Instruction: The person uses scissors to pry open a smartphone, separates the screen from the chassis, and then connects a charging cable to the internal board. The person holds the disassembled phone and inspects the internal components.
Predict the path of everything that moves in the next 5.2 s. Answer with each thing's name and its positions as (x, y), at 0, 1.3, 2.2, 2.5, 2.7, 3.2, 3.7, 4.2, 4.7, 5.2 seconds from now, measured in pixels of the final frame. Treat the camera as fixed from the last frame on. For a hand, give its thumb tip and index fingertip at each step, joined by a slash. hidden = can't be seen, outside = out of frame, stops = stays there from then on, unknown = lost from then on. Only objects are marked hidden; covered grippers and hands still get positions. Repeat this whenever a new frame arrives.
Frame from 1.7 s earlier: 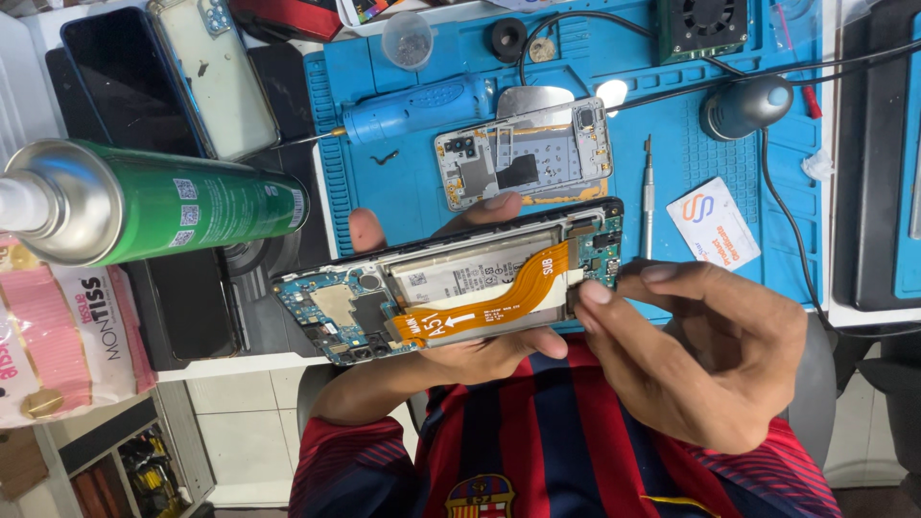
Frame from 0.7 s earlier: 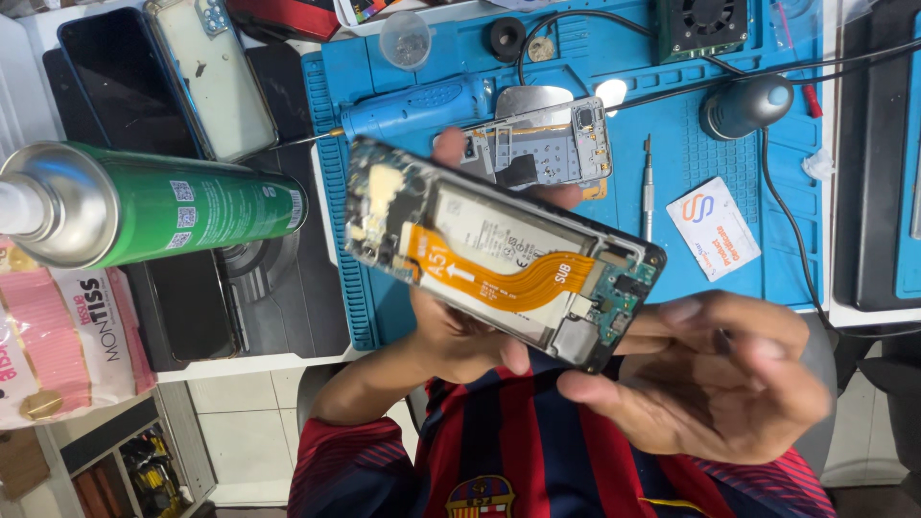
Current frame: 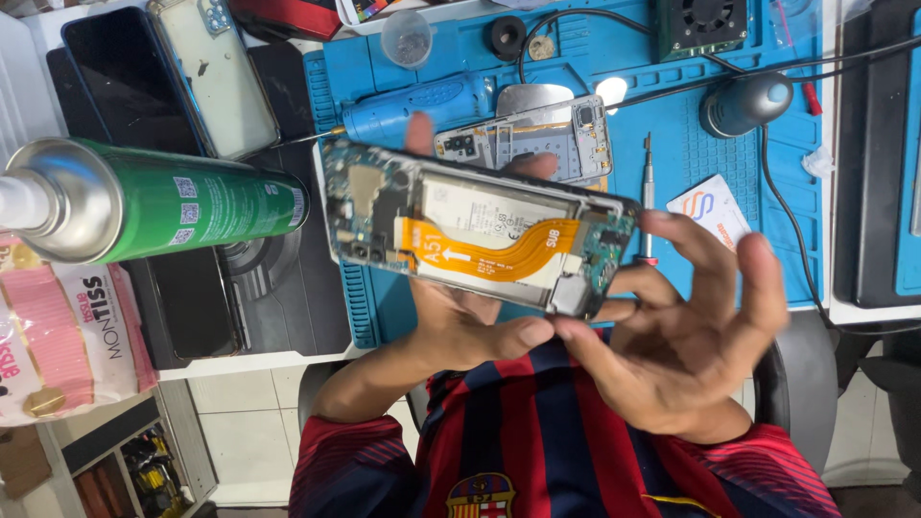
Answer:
opened smartphone with orange flex cable: (482, 230) (687, 318) (494, 317) (434, 336) (395, 359) (291, 444) (284, 438) (337, 382) (451, 350) (554, 333)
left hand: (541, 323)/(416, 148) (718, 419)/(737, 354) (520, 371)/(471, 265) (423, 353)/(407, 295) (388, 379)/(357, 323) (284, 456)/(257, 423) (270, 459)/(247, 419) (325, 400)/(300, 351) (406, 367)/(425, 317) (512, 343)/(527, 290)
right hand: (573, 326)/(756, 242) (791, 343)/(862, 271) (504, 312)/(502, 286) (445, 335)/(441, 304) (398, 359)/(396, 328) (287, 439)/(285, 430) (281, 426)/(275, 415) (343, 373)/(332, 348) (453, 351)/(457, 319) (559, 332)/(571, 302)

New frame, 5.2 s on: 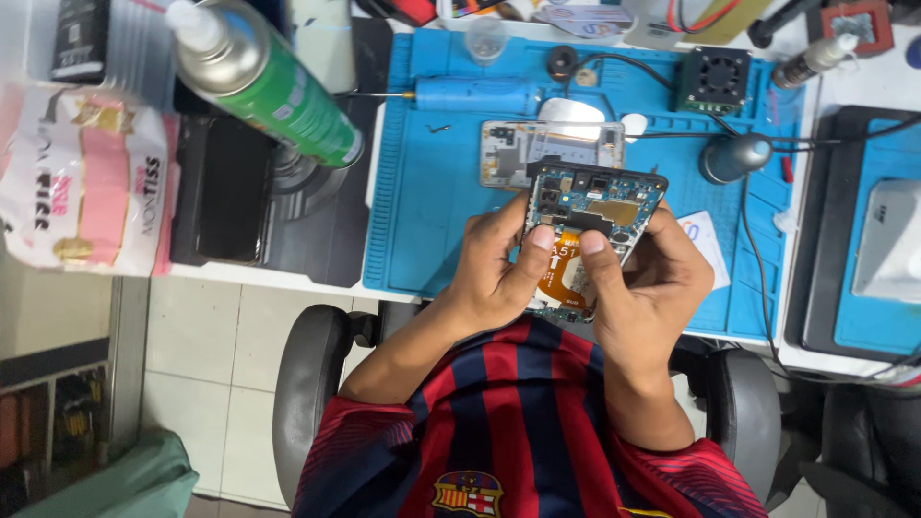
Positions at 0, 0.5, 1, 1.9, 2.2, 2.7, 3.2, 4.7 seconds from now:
opened smartphone with orange flex cable: (584, 233) (659, 238) (703, 255) (747, 264) (743, 256) (758, 255) (753, 248) (749, 246)
white charging cable: hidden outside outside outside outside (870, 416) (873, 393) (811, 445)
left hand: (551, 227)/(568, 200) (627, 223)/(643, 208) (672, 230)/(691, 225) (753, 243)/(774, 228) (745, 222)/(768, 215) (751, 240)/(791, 200) (733, 238)/(780, 203) (735, 240)/(776, 194)
right hand: (588, 233)/(603, 210) (667, 236)/(679, 217) (743, 277)/(780, 245) outside (896, 491)/(879, 497) (818, 442)/(816, 445) (852, 383)/(856, 375) (754, 471)/(750, 484)

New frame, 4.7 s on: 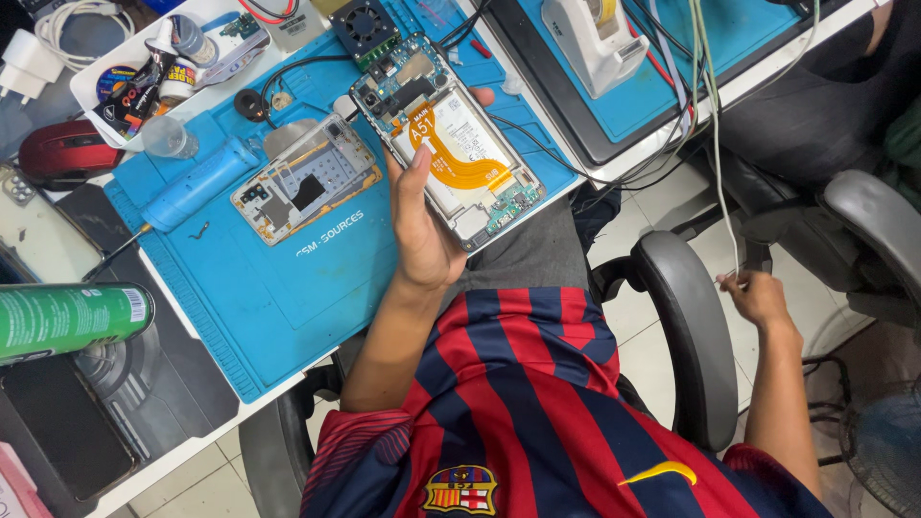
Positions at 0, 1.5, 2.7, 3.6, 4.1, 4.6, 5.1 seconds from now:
opened smartphone with orange flex cable: (448, 144) (334, 161) (324, 145) (322, 154) (319, 163) (235, 185) (266, 162)
white charging cable: (724, 216) (450, 193) (445, 157) (474, 146) (500, 162) (672, 87) (605, 131)
left hand: (427, 150)/(430, 91) (411, 188)/(324, 117) (429, 176)/(345, 113) (433, 177)/(347, 116) (428, 182)/(343, 124) (349, 201)/(232, 146) (339, 216)/(283, 121)
right hand: (709, 269)/(718, 280) (480, 224)/(507, 201) (474, 214)/(497, 191) (472, 211)/(492, 194) (474, 214)/(490, 199) (706, 127)/(684, 121) (891, 126)/(857, 126)

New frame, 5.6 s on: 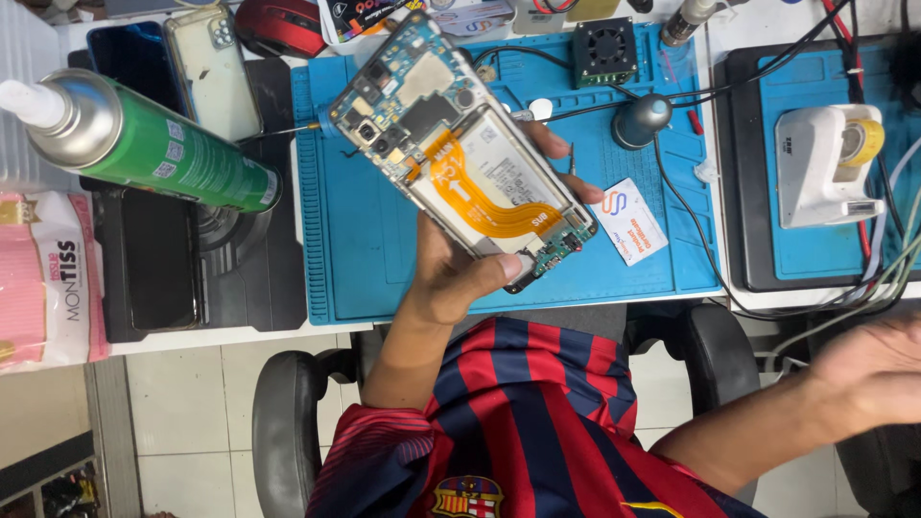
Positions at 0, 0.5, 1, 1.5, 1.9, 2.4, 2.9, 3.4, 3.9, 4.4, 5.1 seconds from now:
opened smartphone with orange flex cable: (463, 155) (463, 181) (483, 148) (456, 145) (443, 148) (443, 148) (436, 145) stops
left hand: (509, 258)/(506, 125) (462, 212)/(524, 145) (481, 258)/(447, 163) (461, 258)/(403, 163) (453, 260)/(406, 167) (445, 255)/(403, 166) (440, 250)/(399, 165) stops
right hand: outside (597, 240)/(577, 217) (552, 221)/(541, 203) (521, 225)/(523, 211) (511, 224)/(513, 211) (510, 223)/(514, 209) (506, 223)/(511, 209) (501, 223)/(507, 209) (500, 223)/(505, 210) (498, 225)/(503, 211) (500, 225)/(505, 204)

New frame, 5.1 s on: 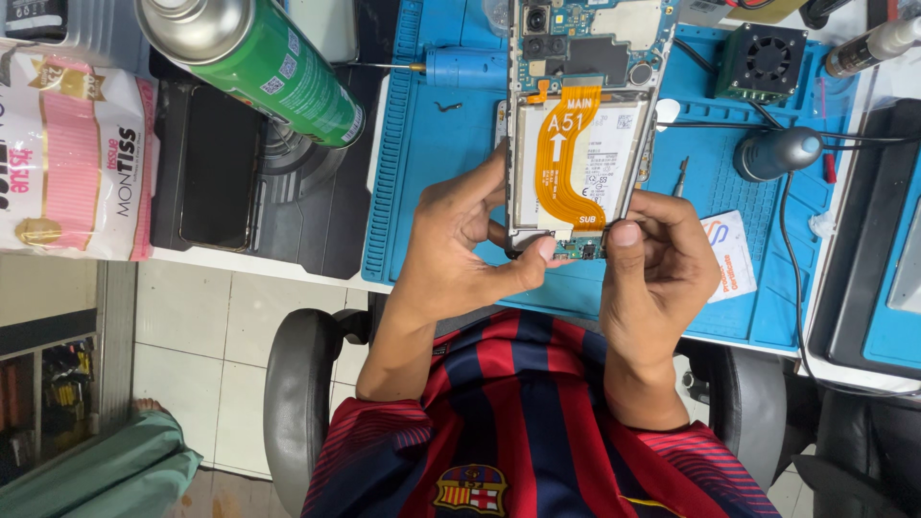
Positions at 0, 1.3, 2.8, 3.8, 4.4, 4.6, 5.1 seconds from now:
left hand: (553, 241)/(541, 133) (554, 239)/(539, 130) (556, 235)/(536, 130) (558, 233)/(544, 147) (551, 231)/(537, 151) (553, 228)/(539, 151) (552, 236)/(546, 152)
right hand: (620, 225)/(628, 203) (619, 226)/(625, 209) (615, 222)/(625, 206) (575, 224)/(621, 187) (570, 225)/(617, 186) (568, 225)/(614, 186) (577, 223)/(616, 200)

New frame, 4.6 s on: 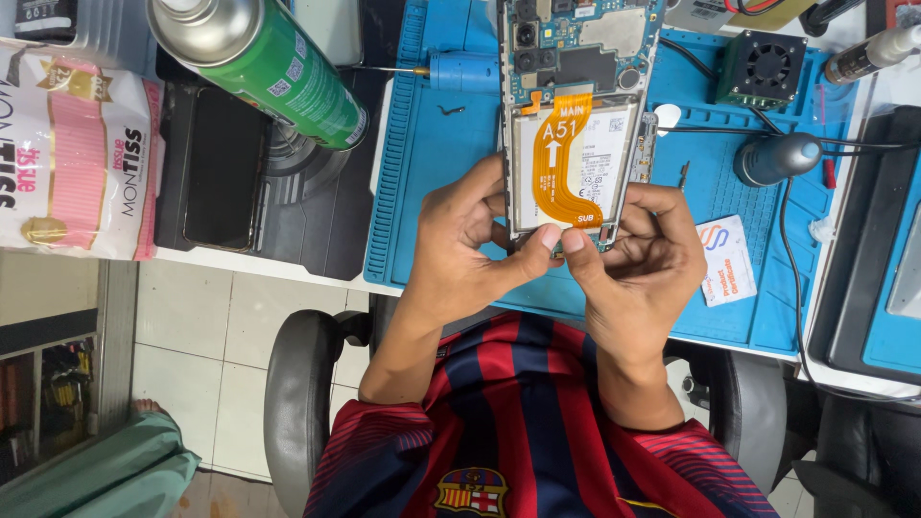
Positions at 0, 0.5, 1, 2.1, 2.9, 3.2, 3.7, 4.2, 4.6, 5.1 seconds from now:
opened smartphone with orange flex cable: (574, 124) (583, 124) (580, 124) (542, 140) (508, 122) (498, 131) (495, 137) (492, 137) (491, 136) (486, 142)
left hand: (557, 232)/(544, 156) (556, 239)/(550, 157) (553, 240)/(548, 162) (511, 155)/(503, 164) (505, 178)/(472, 135) (544, 219)/(454, 140) (566, 240)/(448, 149) (563, 238)/(446, 148) (560, 236)/(462, 143) (562, 236)/(492, 139)
right hand: (571, 229)/(617, 191) (580, 227)/(619, 204) (574, 228)/(618, 202) (552, 235)/(588, 195) (581, 234)/(622, 167) (581, 233)/(617, 176) (577, 227)/(615, 178) (574, 228)/(611, 178) stops

